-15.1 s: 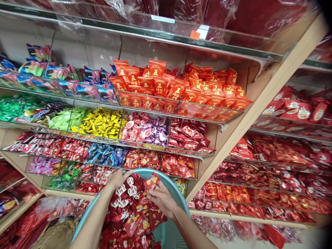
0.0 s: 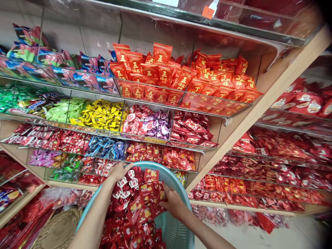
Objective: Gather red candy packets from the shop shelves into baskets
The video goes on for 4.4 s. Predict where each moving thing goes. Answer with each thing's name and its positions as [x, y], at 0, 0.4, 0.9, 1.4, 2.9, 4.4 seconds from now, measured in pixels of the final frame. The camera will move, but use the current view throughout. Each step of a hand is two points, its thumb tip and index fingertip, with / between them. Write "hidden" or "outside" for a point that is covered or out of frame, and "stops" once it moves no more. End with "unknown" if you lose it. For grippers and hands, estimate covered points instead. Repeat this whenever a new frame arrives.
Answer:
red candy packet: [162, 194] [161, 195] [161, 193] [158, 187] hidden hidden
right hand: [163, 204]/[161, 184] [163, 205]/[161, 186] [165, 203]/[162, 185] [159, 194]/[160, 180] unknown

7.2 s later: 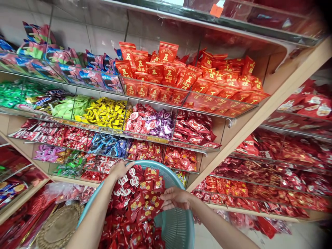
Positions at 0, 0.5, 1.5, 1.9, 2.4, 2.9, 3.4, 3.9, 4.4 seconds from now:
red candy packet: [157, 202] [159, 199] [159, 196] [160, 195] [159, 194] [159, 195] hidden hidden hidden
red candy packet: hidden hidden hidden hidden hidden [149, 167] [158, 185] stops
right hand: [161, 197]/[163, 199] [161, 191]/[164, 191] [165, 185]/[165, 175] [148, 158]/[151, 157] [152, 153]/[152, 152] [155, 159]/[156, 163] [161, 184]/[165, 185] [155, 192]/[160, 191] [151, 194]/[158, 189]

